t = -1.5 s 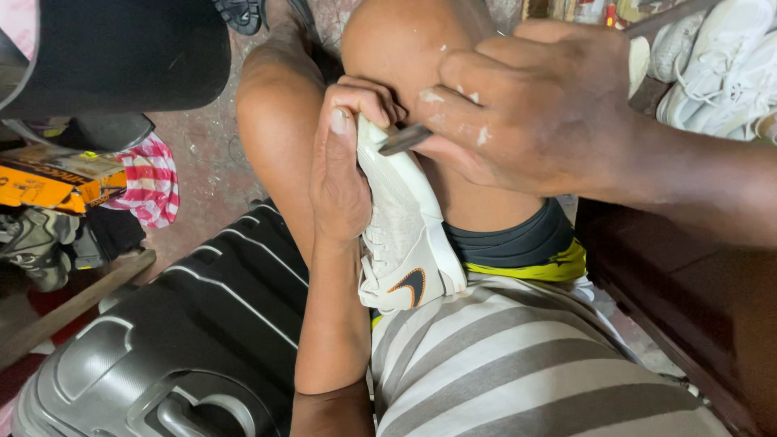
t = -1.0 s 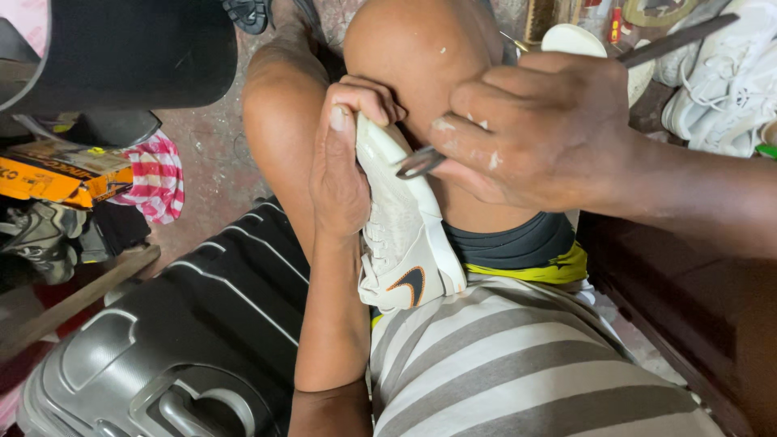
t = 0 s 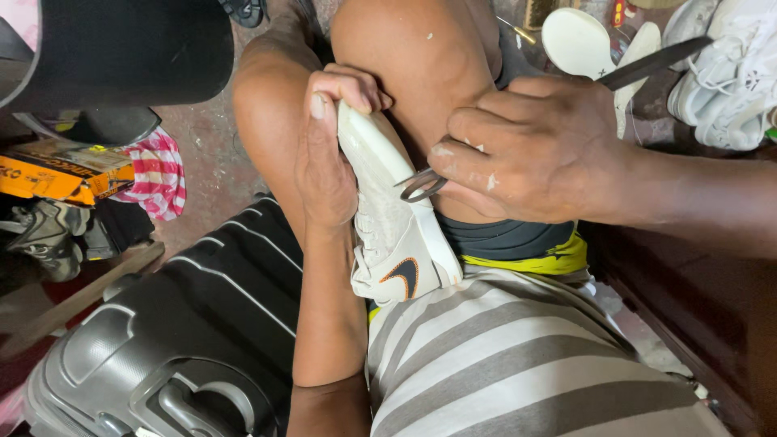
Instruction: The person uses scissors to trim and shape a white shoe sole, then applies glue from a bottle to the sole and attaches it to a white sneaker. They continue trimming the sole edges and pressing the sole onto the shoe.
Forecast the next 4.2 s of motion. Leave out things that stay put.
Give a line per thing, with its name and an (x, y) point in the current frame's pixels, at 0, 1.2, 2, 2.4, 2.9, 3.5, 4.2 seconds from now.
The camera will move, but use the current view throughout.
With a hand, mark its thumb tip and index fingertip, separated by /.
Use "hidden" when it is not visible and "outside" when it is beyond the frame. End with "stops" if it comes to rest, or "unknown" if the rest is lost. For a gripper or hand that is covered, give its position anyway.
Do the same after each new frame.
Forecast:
white sneaker with black swoosh: (395, 214) (391, 222) (399, 223) (398, 224) (394, 222) (405, 225) (406, 227)
dark metal scissors: (546, 115) (585, 78) (526, 129) (527, 152) (524, 152) (526, 140) (538, 142)
left hand: (314, 99)/(361, 112) (288, 93)/(331, 108) (314, 92)/(350, 106) (311, 97)/(346, 110) (305, 99)/(343, 120) (314, 100)/(348, 118) (317, 101)/(352, 113)
right hand: (445, 186)/(454, 161) (542, 119)/(579, 91) (443, 197)/(456, 164) (435, 203)/(464, 176) (433, 204)/(463, 181) (426, 208)/(466, 172) (430, 206)/(464, 171)

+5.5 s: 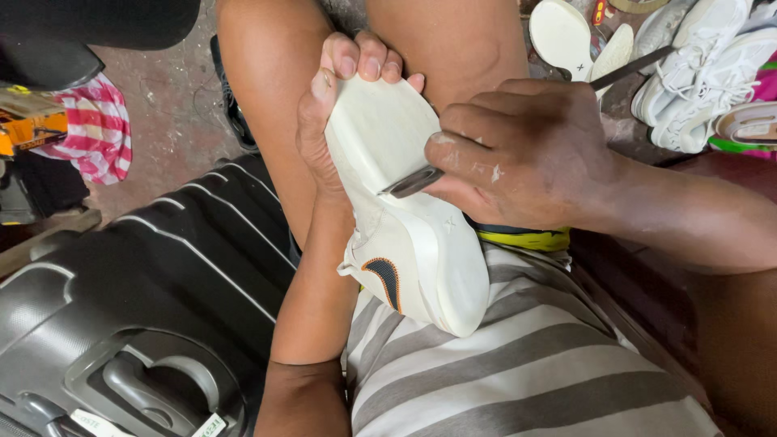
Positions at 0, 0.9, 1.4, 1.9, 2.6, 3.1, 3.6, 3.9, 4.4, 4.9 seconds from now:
dark metal scissors: (528, 121) (533, 127) (526, 136) (541, 136) (567, 125) (556, 126) (525, 134) (526, 132) (528, 147) (507, 147)
left hand: (322, 84)/(348, 86) (317, 92)/(345, 97) (317, 96)/(342, 98) (326, 93)/(349, 92) (336, 86)/(351, 92) (330, 95)/(353, 94) (323, 106)/(348, 104) (319, 104)/(344, 102) (314, 116)/(341, 103) (320, 123)/(341, 106)
right hand: (433, 199)/(456, 159) (433, 204)/(452, 168) (434, 205)/(453, 177) (449, 203)/(459, 172) (462, 179)/(468, 162) (450, 196)/(461, 160) (439, 208)/(448, 175) (445, 210)/(457, 177) (443, 214)/(459, 188) (417, 222)/(441, 191)

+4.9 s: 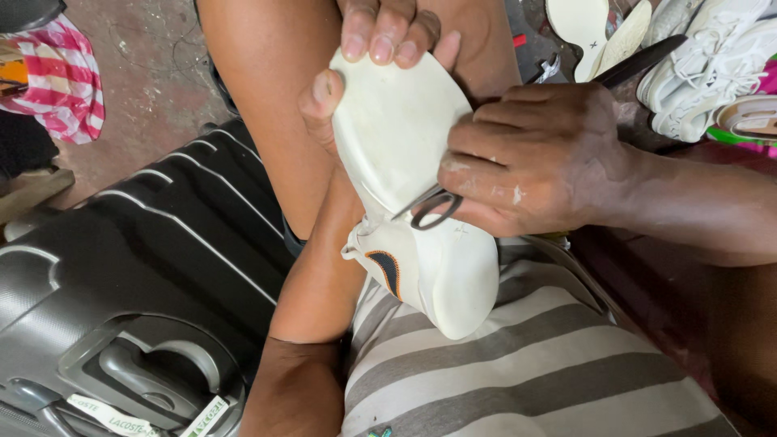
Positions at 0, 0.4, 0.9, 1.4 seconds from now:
dark metal scissors: (540, 127) (551, 141) (552, 136) (551, 155)
left hand: (330, 88)/(353, 69) (339, 96)/(365, 76) (347, 103)/(372, 79) (338, 106)/(363, 83)
right hand: (431, 205)/(463, 173) (471, 213)/(479, 190) (466, 199)/(484, 186) (475, 225)/(482, 202)

